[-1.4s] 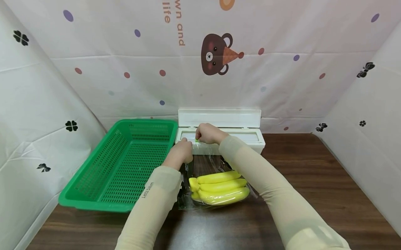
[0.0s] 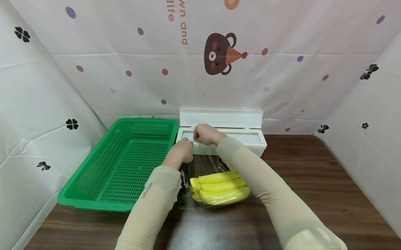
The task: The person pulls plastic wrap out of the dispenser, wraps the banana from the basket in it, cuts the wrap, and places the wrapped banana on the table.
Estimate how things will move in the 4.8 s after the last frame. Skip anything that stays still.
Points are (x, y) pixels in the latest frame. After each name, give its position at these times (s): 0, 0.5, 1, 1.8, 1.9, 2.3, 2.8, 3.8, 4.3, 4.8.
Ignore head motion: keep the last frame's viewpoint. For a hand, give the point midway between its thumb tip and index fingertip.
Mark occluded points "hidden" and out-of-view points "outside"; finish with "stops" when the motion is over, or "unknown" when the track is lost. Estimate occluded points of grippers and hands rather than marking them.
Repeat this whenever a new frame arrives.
small green slide cutter: (195, 140) (194, 140) (191, 141) (191, 141) (191, 140) (189, 140) (187, 140) (184, 141) (182, 141) (181, 142)
left hand: (191, 152) (188, 156) (186, 155) (186, 155) (187, 155) (185, 157) (186, 159) (187, 155) (187, 159) (186, 160)
right hand: (198, 141) (198, 141) (197, 140) (195, 141) (193, 141) (193, 141) (194, 138) (187, 140) (187, 140) (183, 141)

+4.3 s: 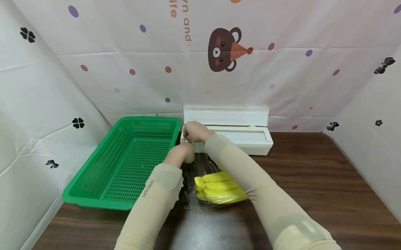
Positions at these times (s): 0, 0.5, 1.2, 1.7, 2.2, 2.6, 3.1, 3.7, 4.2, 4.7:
clear plastic wrap sheet: (209, 169) (209, 169) (213, 168) (214, 168) (215, 168) stops
left hand: (191, 157) (190, 158) (192, 150) (192, 149) (191, 155) (190, 154) (189, 148) (188, 139) (191, 144) (194, 144)
right hand: (191, 139) (187, 139) (186, 137) (189, 137) (195, 136) (198, 137) (202, 136) (213, 133) (219, 133) (222, 136)

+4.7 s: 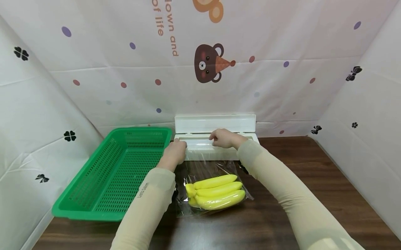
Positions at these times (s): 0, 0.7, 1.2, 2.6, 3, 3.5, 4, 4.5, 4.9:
left hand: (185, 151) (184, 151) (182, 152) (176, 154) (176, 155) (175, 156) (175, 157) (175, 160) (175, 166)
right hand: (212, 142) (220, 144) (230, 145) (248, 145) (250, 146) (252, 146) (255, 148) (258, 150) (262, 155)

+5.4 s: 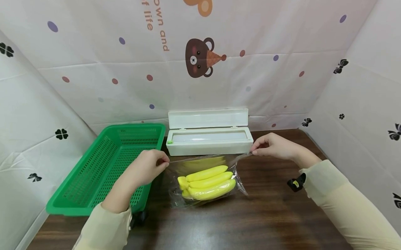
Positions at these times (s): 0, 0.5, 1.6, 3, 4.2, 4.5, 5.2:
clear plastic wrap sheet: (207, 174) (208, 177) (209, 181) stops
left hand: (168, 166) (168, 174) (171, 192) (174, 198) (198, 197) (201, 201) (200, 197)
right hand: (255, 154) (256, 161) (260, 178) (256, 176) (216, 194) (215, 196) (216, 190)

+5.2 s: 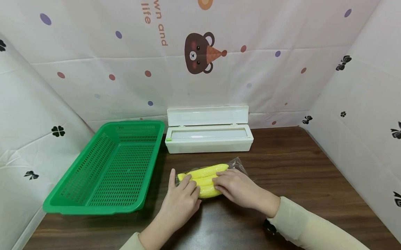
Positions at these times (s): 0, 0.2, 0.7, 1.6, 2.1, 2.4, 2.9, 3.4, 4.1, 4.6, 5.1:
left hand: (199, 196) (199, 195) (193, 193) (196, 188) (199, 190) (199, 189) (198, 188) (199, 184) (181, 167) (177, 170) (183, 176)
right hand: (215, 189) (216, 188) (217, 187) (215, 188) (212, 191) (210, 188) (208, 192) stops

